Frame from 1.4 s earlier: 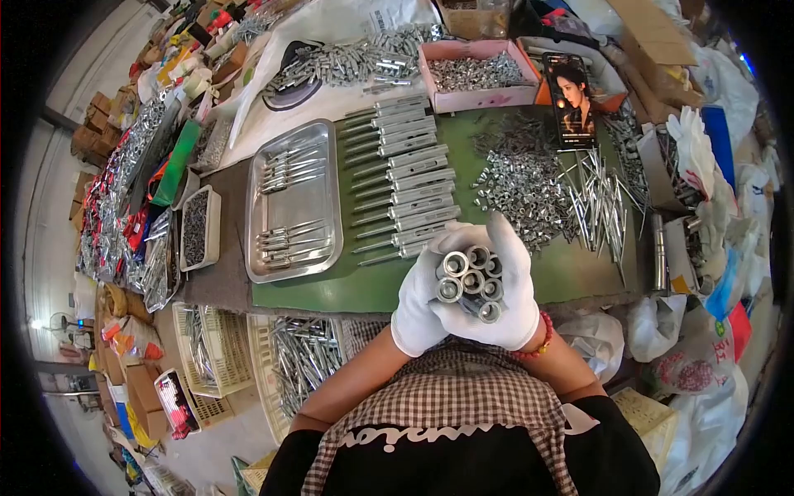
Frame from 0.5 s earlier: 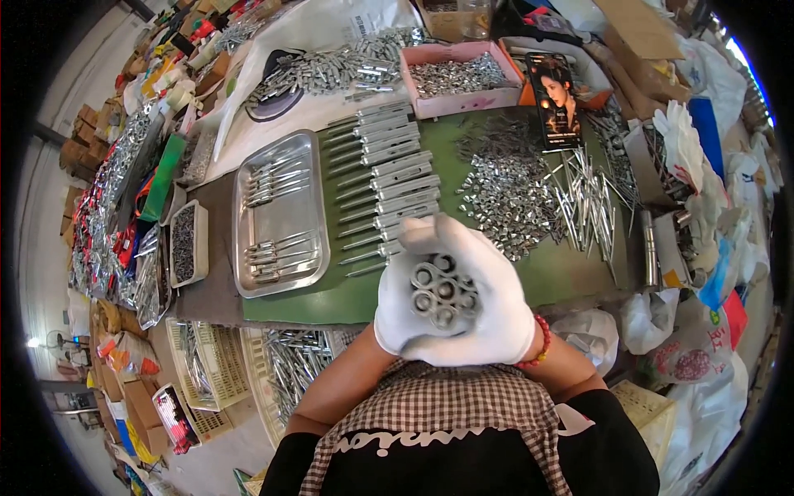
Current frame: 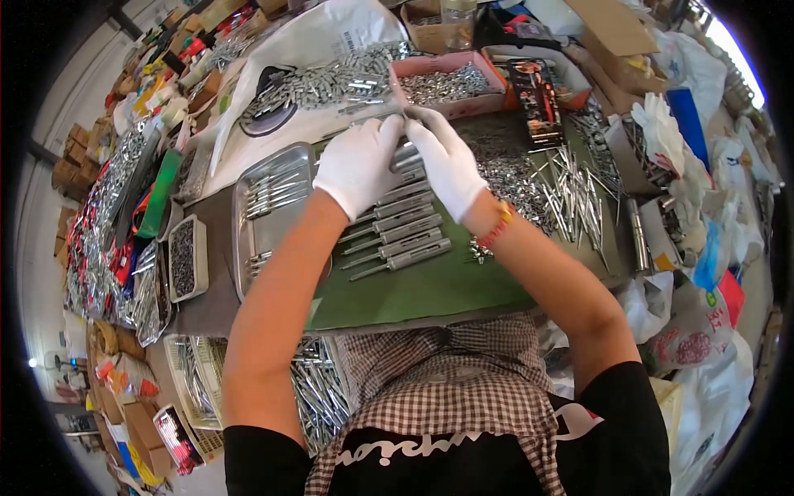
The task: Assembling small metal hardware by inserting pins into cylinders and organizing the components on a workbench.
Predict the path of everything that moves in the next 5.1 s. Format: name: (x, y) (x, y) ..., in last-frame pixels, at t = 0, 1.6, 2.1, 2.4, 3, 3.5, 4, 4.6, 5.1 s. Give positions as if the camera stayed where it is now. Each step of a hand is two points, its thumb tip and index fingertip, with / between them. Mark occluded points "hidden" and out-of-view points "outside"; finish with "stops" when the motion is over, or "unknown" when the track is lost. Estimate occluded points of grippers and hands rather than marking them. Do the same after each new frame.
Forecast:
bundle of metal cylinders: (402, 151) (381, 136) (382, 140) (373, 146) (378, 145) stops
left hand: (392, 162)/(396, 130) (370, 142)/(367, 136) (367, 146)/(363, 139) (357, 189)/(350, 175) (350, 145)/(354, 138) (351, 167)/(356, 154) (389, 345)/(385, 332) (424, 283)/(425, 262) (422, 287)/(422, 269)
right hand: (413, 127)/(409, 111) (421, 111)/(402, 117) (415, 119)/(400, 119) (415, 121)/(402, 121) (420, 122)/(405, 121) (425, 132)/(414, 127) (517, 342)/(522, 334) (635, 414)/(636, 411) (532, 440)/(539, 430)

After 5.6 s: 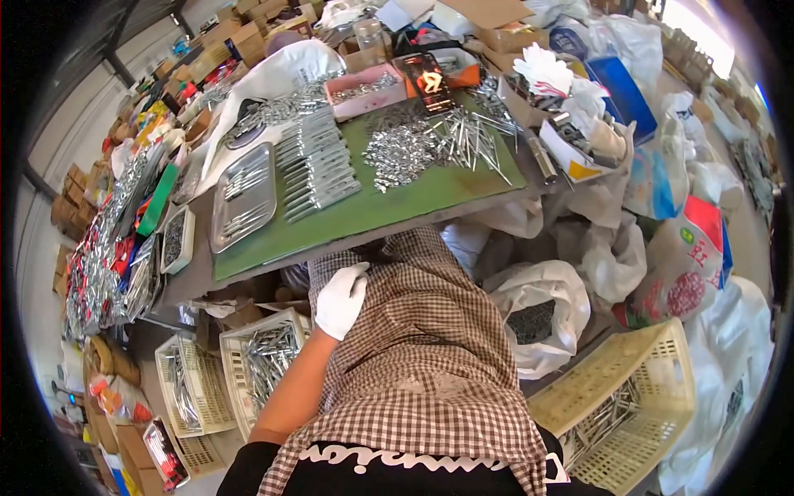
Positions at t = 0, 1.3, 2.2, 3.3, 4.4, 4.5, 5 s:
bundle of metal cylinders: hidden (679, 347) (497, 202) (490, 245) (479, 262) (480, 261) (477, 278)
left hand: (362, 279)/(364, 266) (461, 301)/(477, 289) (428, 213)/(438, 181) (482, 248)/(472, 209) (478, 252)/(482, 247) (479, 249)/(483, 246) (464, 267)/(476, 265)
right hand: (534, 450)/(562, 436) (710, 318)/(714, 310) (511, 159)/(501, 156) (498, 214)/(494, 207) (510, 221)/(504, 228) (505, 222)/(502, 228) (483, 253)/(491, 252)

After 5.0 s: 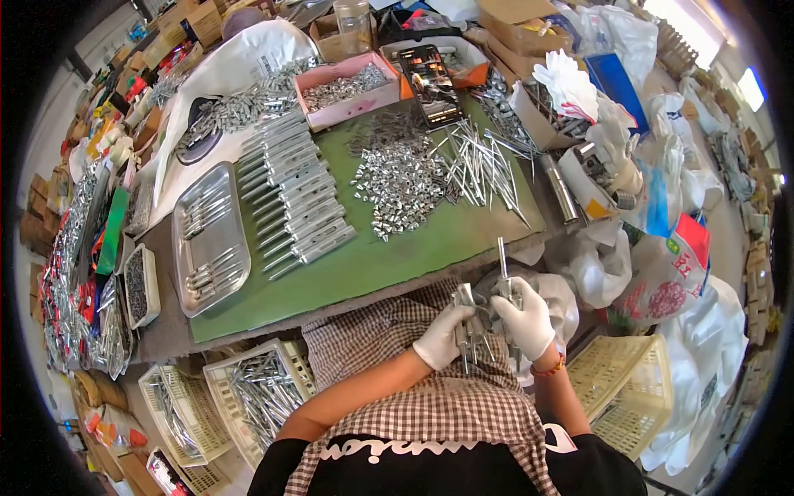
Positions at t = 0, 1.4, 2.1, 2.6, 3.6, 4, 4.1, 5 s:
bundle of metal cylinders: (485, 320) (464, 321) (462, 323) (469, 319) (451, 329) (441, 331) (434, 333) (383, 331)
left hand: (470, 307)/(482, 303) (478, 315)/(486, 299) (450, 297)/(476, 297) (465, 300)/(482, 292) (447, 320)/(467, 305) (437, 319)/(455, 295) (433, 322)/(446, 298) (362, 325)/(392, 288)
right hand: (494, 298)/(500, 293) (470, 276)/(473, 272) (480, 366)/(463, 353) (612, 318)/(615, 299) (669, 364)/(669, 363) (670, 357)/(668, 354) (669, 352)/(666, 350) (399, 333)/(394, 291)

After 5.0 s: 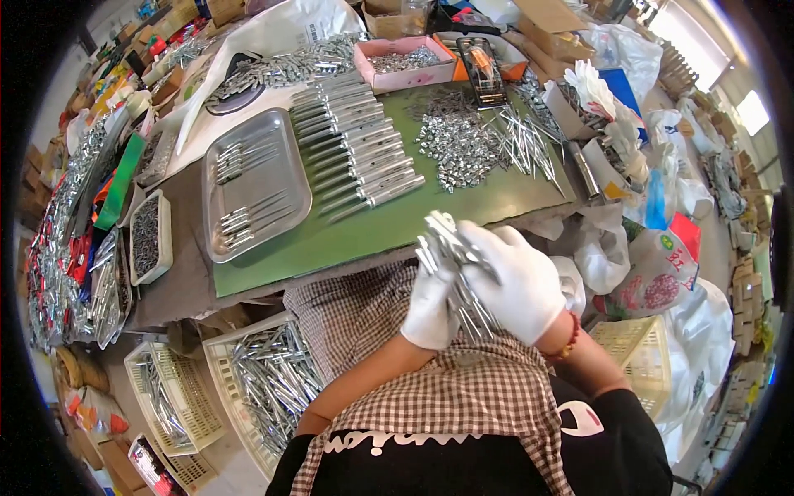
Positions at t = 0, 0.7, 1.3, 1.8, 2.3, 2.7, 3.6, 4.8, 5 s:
bundle of metal cylinders: (457, 270) (460, 215) (449, 217) (286, 272) (283, 273) (296, 267) (277, 273) (268, 281) (268, 279)
metal cylinder with protruding pin: hidden hidden (458, 231) (361, 116) (355, 133) (355, 132) (365, 126) stops
metal pin with thick head: hidden hidden hidden hidden hidden hidden (240, 174) (240, 173) (232, 158)
hollow metal cylinder: hidden hidden hidden (308, 223) (301, 220) (311, 213) (291, 223) (287, 238) (286, 231)
left hand: (445, 259)/(458, 234) (476, 237)/(442, 173) (445, 232)/(407, 180) (308, 252)/(300, 241) (308, 251)/(296, 249) (284, 263)/(282, 244) (273, 272)/(273, 254) (293, 260)/(287, 257) (298, 260)/(278, 248)
right hand: (473, 271)/(470, 230) (469, 266)/(481, 151) (426, 205)/(427, 181) (373, 118)/(373, 101) (377, 130)/(374, 116) (378, 126)/(377, 115) (383, 118)/(380, 110) (240, 176)/(240, 175) (227, 167)/(228, 156)

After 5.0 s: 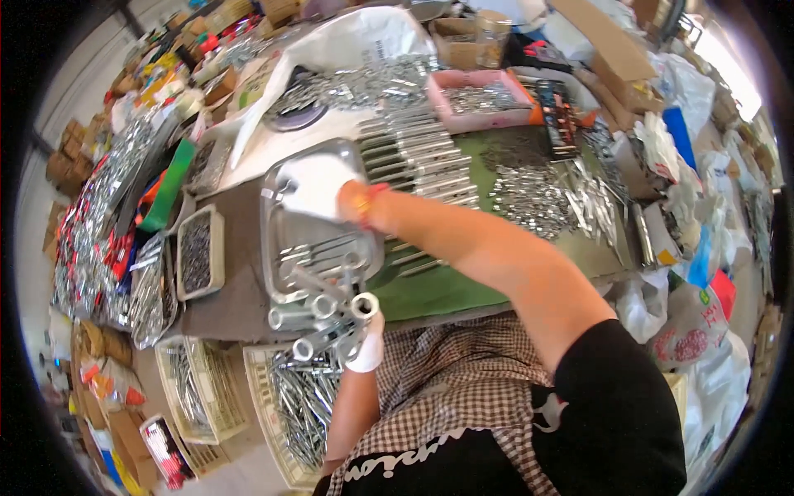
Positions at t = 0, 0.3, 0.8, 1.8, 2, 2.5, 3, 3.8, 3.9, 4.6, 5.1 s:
bundle of metal cylinders: (326, 311) (364, 300) (331, 306) (328, 311) (331, 307) (321, 308) (343, 303) (337, 309) (353, 302) (361, 313) (365, 320)
metal pin with thick head: (298, 188) (351, 161) (356, 215) (413, 182) (459, 148) (447, 173) hidden hidden hidden hidden hidden
hollow metal cylinder: (352, 273) (387, 262) (359, 265) (402, 220) (449, 160) (441, 175) (445, 169) (445, 169) hidden hidden hidden
metal pin with thick head: hidden hidden hidden (306, 197) (306, 197) (306, 197) (306, 197) (299, 188) (287, 168) (350, 220) (353, 234)
left hand: (359, 296)/(339, 281) (359, 297)/(355, 283) (336, 299)/(334, 292) (333, 299)/(334, 293) (339, 296)/(338, 291) (363, 296)/(330, 275) (370, 296)/(351, 277) (369, 299)/(347, 286) (373, 299)/(354, 282) (337, 286)/(348, 288) (371, 293)/(365, 289)
right hand: (292, 196)/(293, 183) (363, 145)/(345, 99) (370, 236)/(345, 190) (411, 194)/(392, 172) (472, 130)/(463, 124) (467, 179)/(464, 157) (342, 190)/(341, 182) (294, 197)/(294, 185) (297, 176)/(292, 156) (365, 233)/(349, 208) (371, 246)/(351, 220)

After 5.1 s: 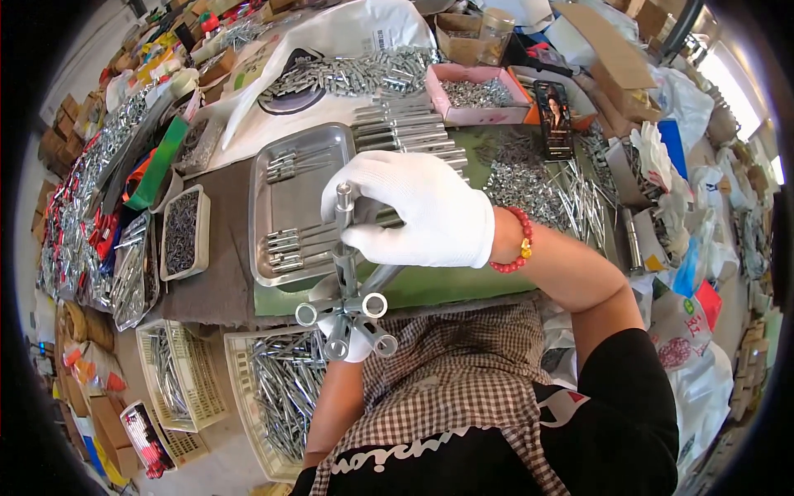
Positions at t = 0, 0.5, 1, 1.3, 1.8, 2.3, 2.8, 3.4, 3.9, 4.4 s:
bundle of metal cylinders: (349, 310) (351, 311) (349, 312) (367, 313) (369, 310) (364, 317) (379, 318) (336, 323) (341, 311) (339, 306)
metal pin with thick head: (345, 213) (344, 219) (346, 214) (339, 224) (346, 217) (335, 248) (368, 239) (344, 324) (354, 310) hidden
metal pin with thick head: (292, 174) (292, 174) (292, 174) (292, 174) (292, 174) (292, 174) (292, 174) (285, 181) (333, 126) (437, 179)
left hand: (356, 283)/(349, 278) (363, 284)/(352, 281) (364, 286)/(353, 280) (356, 291)/(354, 275) (368, 287)/(355, 275) (360, 287)/(359, 281) (385, 295)/(372, 284) (340, 297)/(346, 283) (318, 289)/(330, 278) (337, 284)/(336, 278)
right hand: (359, 231)/(341, 204) (355, 236)/(344, 204) (357, 233)/(344, 205) (370, 234)/(348, 215) (368, 232)/(349, 211) (353, 268)/(335, 236) (335, 256)/(309, 234) (291, 175)/(291, 174) (337, 138)/(333, 111) (435, 194)/(424, 155)

